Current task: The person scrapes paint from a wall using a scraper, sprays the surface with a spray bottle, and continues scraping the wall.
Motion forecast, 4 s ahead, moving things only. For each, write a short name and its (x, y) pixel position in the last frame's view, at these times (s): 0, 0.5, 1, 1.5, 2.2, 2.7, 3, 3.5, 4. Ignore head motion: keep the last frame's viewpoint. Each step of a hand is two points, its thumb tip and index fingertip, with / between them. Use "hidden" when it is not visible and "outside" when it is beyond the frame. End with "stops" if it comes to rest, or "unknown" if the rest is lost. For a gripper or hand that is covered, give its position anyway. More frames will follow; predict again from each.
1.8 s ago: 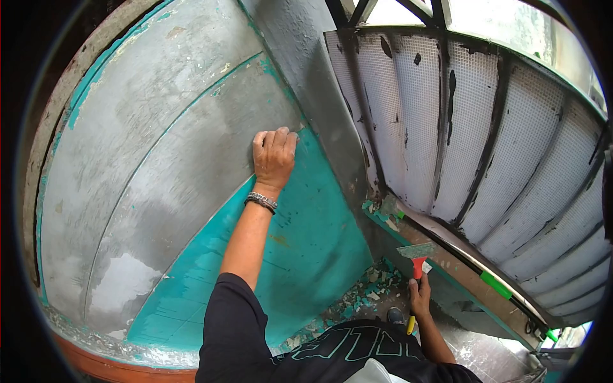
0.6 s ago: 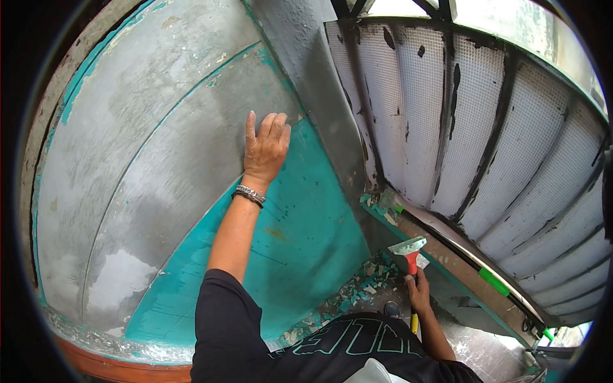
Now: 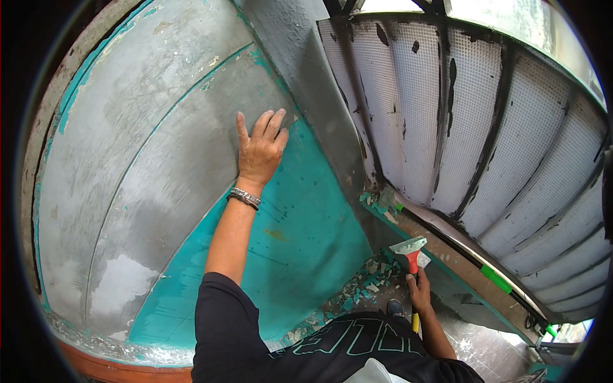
long scraper with red neck and black-and-yellow handle: (414, 275) (411, 272) (370, 244) (381, 264) (352, 231) (281, 308) (277, 313) (289, 278) (309, 219)
left hand: (278, 134)/(281, 132) (317, 151)/(317, 147) (271, 140)/(275, 132) (279, 134)/(281, 130) (330, 252)/(327, 235) (288, 316)/(285, 312) (287, 324)/(283, 319) (297, 297)/(296, 290) (314, 256)/(322, 243)
right hand: (408, 275)/(410, 266) (405, 273)/(408, 264) (364, 244)/(362, 227) (376, 265)/(376, 251) (346, 228)/(343, 215) (290, 144)/(283, 125) (290, 136)/(285, 129) (293, 123)/(298, 120) (307, 194)/(301, 187)

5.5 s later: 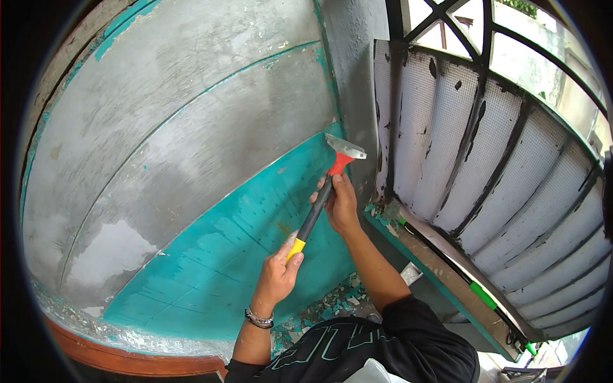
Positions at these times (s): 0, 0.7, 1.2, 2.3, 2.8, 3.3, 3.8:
long scraper with red neck and black-and-yellow handle: (320, 199) (302, 192) (300, 184) (300, 178) (294, 239) (343, 182) (326, 200)
left hand: (301, 253)/(296, 232) (277, 238)/(274, 215) (269, 226)/(267, 204) (270, 213)/(268, 194) (296, 294)/(289, 280) (286, 330)/(276, 318) (297, 334)/(289, 328)
right hand: (337, 171)/(326, 171) (326, 170)/(313, 169) (322, 164)/(308, 164) (327, 159)/(314, 159) (287, 250)/(281, 246) (345, 183)/(354, 190) (329, 200)/(320, 201)

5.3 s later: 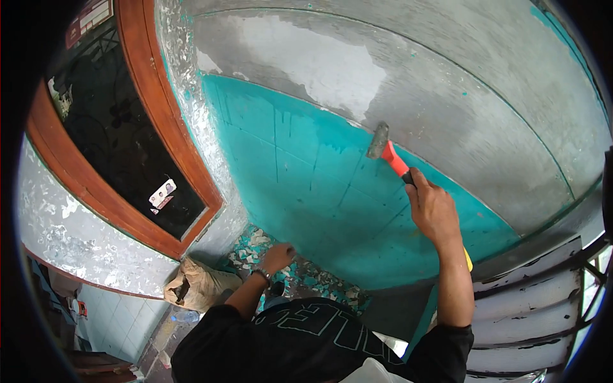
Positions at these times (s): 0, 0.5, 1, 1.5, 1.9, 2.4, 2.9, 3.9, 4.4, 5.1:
long scraper with red neck and black-and-yellow handle: (412, 182) (333, 165) (387, 197) (410, 192) (393, 176) (396, 178) (377, 159) (394, 184) (395, 188) (410, 171)
left hand: (294, 251)/(291, 250) (270, 242)/(267, 232) (385, 197)/(400, 191) (406, 189)/(406, 189) (400, 173)/(390, 173) (404, 170)/(395, 172) (391, 154)/(374, 153) (411, 184)/(393, 180) (409, 185)/(392, 182) (419, 170)/(406, 165)
right hand: (409, 187)/(415, 171) (324, 166)/(335, 160) (397, 237)/(407, 218) (444, 249)/(454, 227) (435, 227)/(439, 202) (436, 237)/(444, 212) (420, 212)/(425, 185) (432, 239)/(443, 222) (431, 240)/(441, 222) (495, 257)/(495, 226)

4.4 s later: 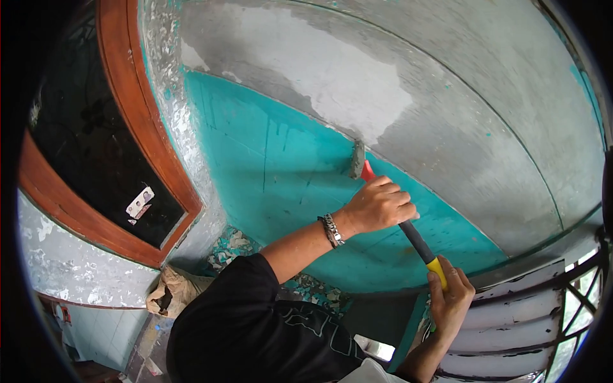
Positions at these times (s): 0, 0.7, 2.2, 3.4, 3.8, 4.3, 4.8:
long scraper with red neck and black-and-yellow handle: (400, 218) (420, 206) (388, 155) (377, 216) (361, 194) (361, 214) (321, 174)
left hand: (414, 216)/(397, 212) (429, 205)/(417, 200) (391, 162)/(383, 155) (389, 230)/(356, 197) (375, 201)/(337, 170) (370, 226)/(340, 196) (336, 177)/(300, 152)
right hand: (433, 273)/(444, 255) (493, 295)/(495, 263) (488, 120)/(460, 108) (388, 276)/(393, 254) (382, 250)/(387, 226) (373, 275)/(376, 252) (350, 236)/(349, 209)

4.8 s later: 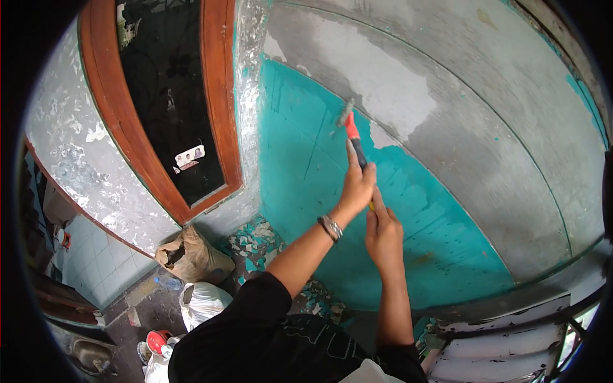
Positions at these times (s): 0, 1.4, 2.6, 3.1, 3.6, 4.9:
long scraper with red neck and black-and-yellow handle: (360, 156) (278, 190) (240, 286) (248, 310) (208, 369) (81, 329)
left hand: (371, 164)/(346, 139) (284, 191)/(283, 185) (246, 287)/(248, 284) (254, 313)/(260, 312) (194, 372)/(201, 370) (75, 325)/(81, 324)
right hand: (373, 211)/(377, 187) (321, 319)/(327, 315) (267, 302)/(269, 300) (268, 324)/(271, 317) (234, 362)/(236, 352) (110, 262)/(113, 261)

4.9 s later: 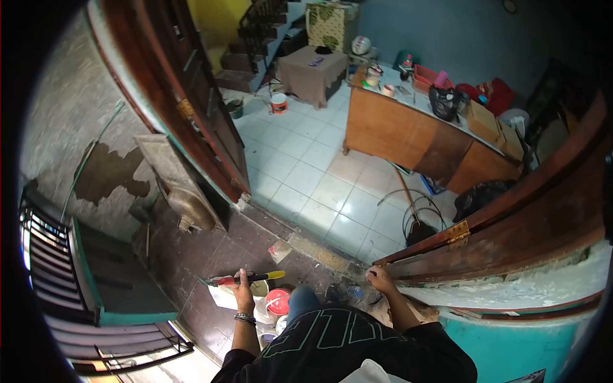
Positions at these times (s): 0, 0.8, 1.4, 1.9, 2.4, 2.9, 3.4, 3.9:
long scraper with red neck and black-and-yellow handle: (244, 279) (240, 188) (263, 166) (258, 131) (264, 119) (243, 106) (238, 101) (226, 103)
left hand: (242, 269)/(250, 272) (243, 179)/(244, 186) (269, 160)/(267, 170) (263, 129)/(259, 135) (269, 115)/(269, 122) (248, 104)/(246, 107) (241, 99)/(240, 103) (229, 100)/(229, 104)
right hand: (365, 271)/(367, 271) (358, 183)/(360, 185) (324, 118)/(325, 119) (321, 110)/(323, 114) (309, 82)/(312, 83) (316, 108)/(321, 109) (298, 89)/(299, 91) (273, 75)/(275, 77)

